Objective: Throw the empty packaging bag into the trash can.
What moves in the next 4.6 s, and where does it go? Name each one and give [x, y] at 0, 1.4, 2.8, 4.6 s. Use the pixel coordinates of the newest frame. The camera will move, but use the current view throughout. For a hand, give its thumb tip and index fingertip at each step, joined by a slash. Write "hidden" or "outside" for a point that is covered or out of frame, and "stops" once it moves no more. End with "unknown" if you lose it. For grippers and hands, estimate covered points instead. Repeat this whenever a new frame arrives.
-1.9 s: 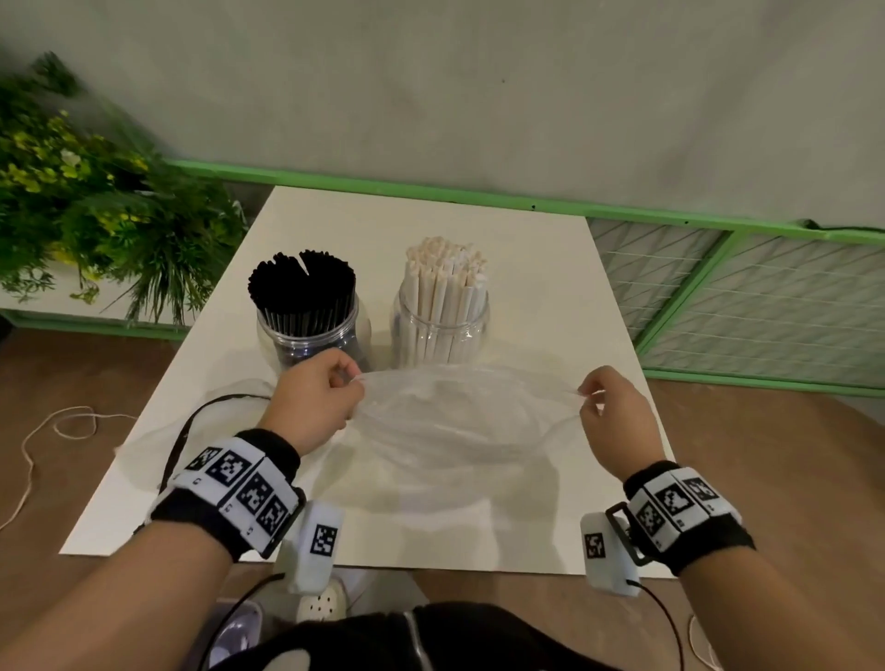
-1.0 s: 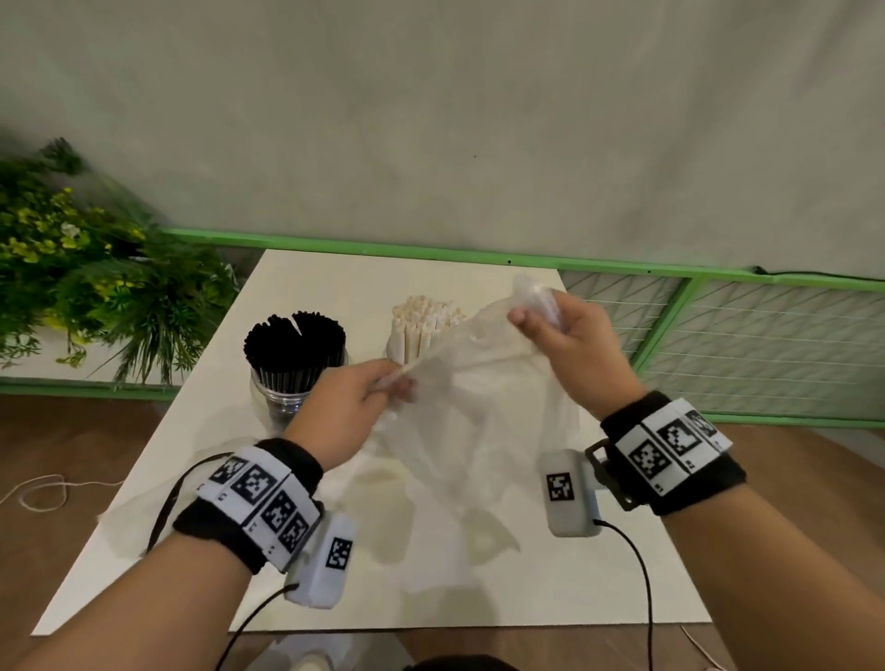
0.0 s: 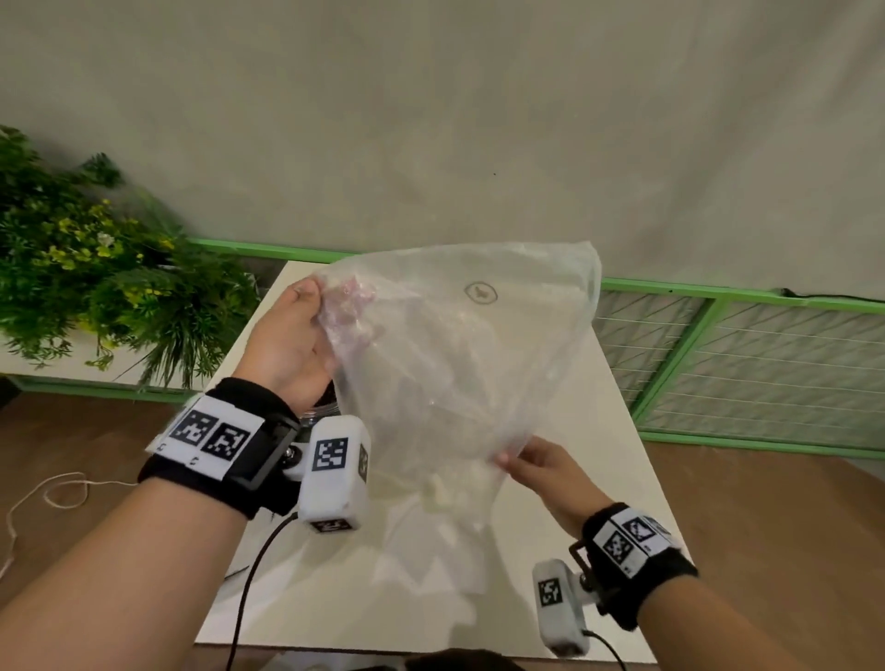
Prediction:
clear plastic bag: [454, 360] [416, 372] [464, 311] hidden
left hand: [310, 286]/[338, 276] [329, 369]/[309, 379] [397, 329]/[422, 287] unknown
right hand: [494, 455]/[497, 452] [514, 402]/[537, 362] [447, 344]/[498, 300] unknown

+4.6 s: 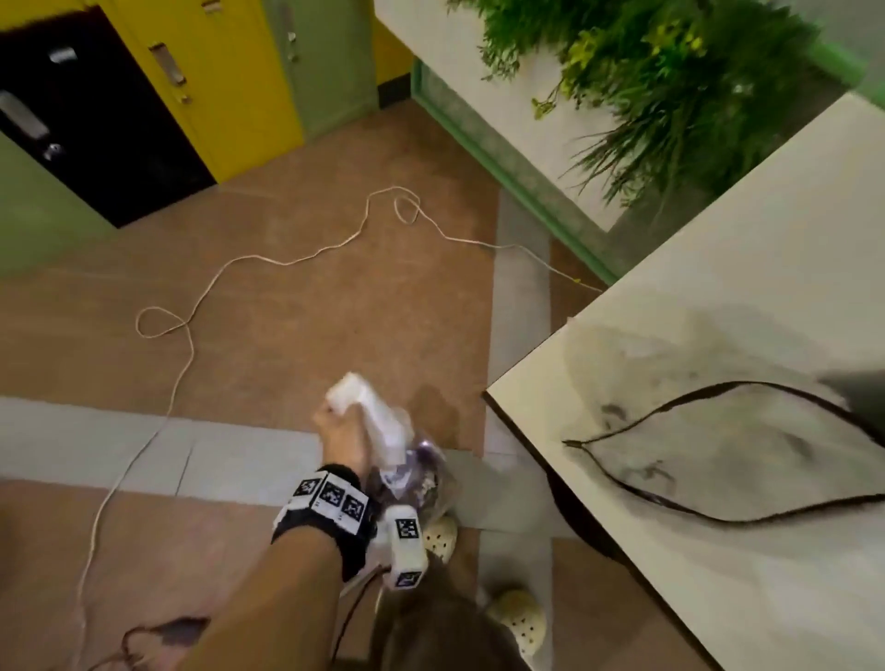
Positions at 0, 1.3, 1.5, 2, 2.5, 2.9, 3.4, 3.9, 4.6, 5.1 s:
frosted bag with black zipper: [719, 436] [719, 436] [734, 448] outside outside [853, 603] [824, 580] [845, 587] [761, 564] [821, 605]

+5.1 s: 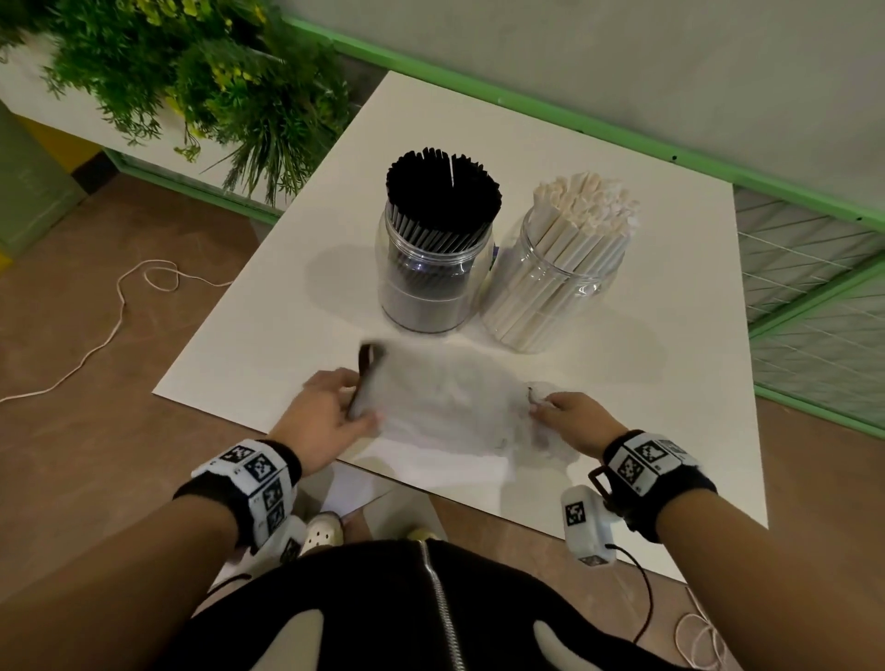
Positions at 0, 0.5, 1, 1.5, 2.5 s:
frosted bag with black zipper: [449, 401] [421, 362] [421, 392] [395, 369] [301, 340]
left hand: [386, 412]/[363, 411] [342, 358]/[329, 407] [369, 390]/[365, 349] [403, 339]/[394, 322] [279, 299]/[272, 302]
right hand: [529, 405]/[545, 426] [448, 440]/[461, 384] [486, 375]/[474, 370] [405, 365]/[429, 290] [391, 418]/[374, 380]

